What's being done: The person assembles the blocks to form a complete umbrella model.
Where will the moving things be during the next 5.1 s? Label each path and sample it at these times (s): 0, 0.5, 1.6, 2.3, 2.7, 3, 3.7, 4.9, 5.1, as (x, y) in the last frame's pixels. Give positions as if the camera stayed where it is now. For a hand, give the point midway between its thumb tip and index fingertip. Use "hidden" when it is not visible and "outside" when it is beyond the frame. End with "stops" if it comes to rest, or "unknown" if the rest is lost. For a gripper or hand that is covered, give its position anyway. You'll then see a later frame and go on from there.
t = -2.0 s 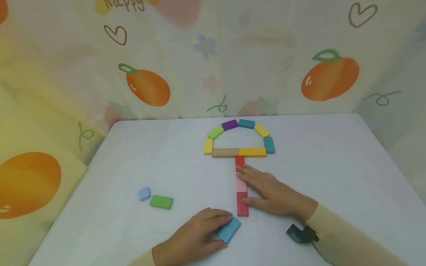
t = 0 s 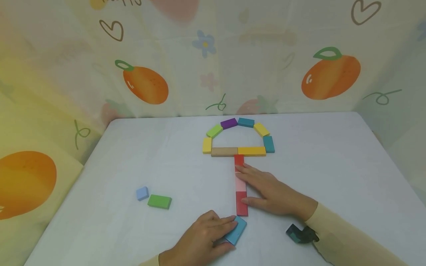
green rectangular block: (159, 201) (159, 201) (159, 201) (159, 201) (160, 202) (162, 201) (200, 217) (213, 229) (214, 230)
left hand: (234, 235) (233, 236) (178, 187) (158, 192) (160, 196) (165, 200) (201, 221) (214, 234) (215, 234)

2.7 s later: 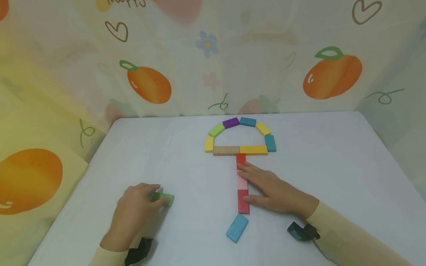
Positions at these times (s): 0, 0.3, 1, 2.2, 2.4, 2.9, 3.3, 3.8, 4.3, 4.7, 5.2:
green rectangular block: (163, 199) (165, 198) (202, 214) (215, 226) stops
left hand: (163, 194) (168, 198) (203, 218) (216, 231) (216, 231) (217, 232) (217, 232) (217, 230) (202, 209) (176, 185) (140, 169)

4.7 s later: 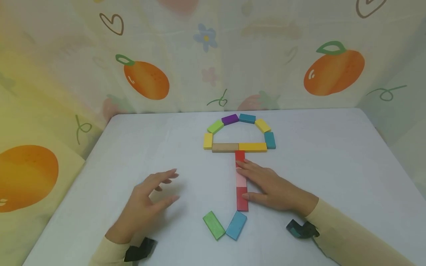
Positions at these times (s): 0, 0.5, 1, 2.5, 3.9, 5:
small light blue cube: (143, 189) (143, 189) (143, 189) (152, 185) (198, 192) hidden
left hand: (173, 183) (137, 167) (134, 171) (151, 183) (195, 190) unknown

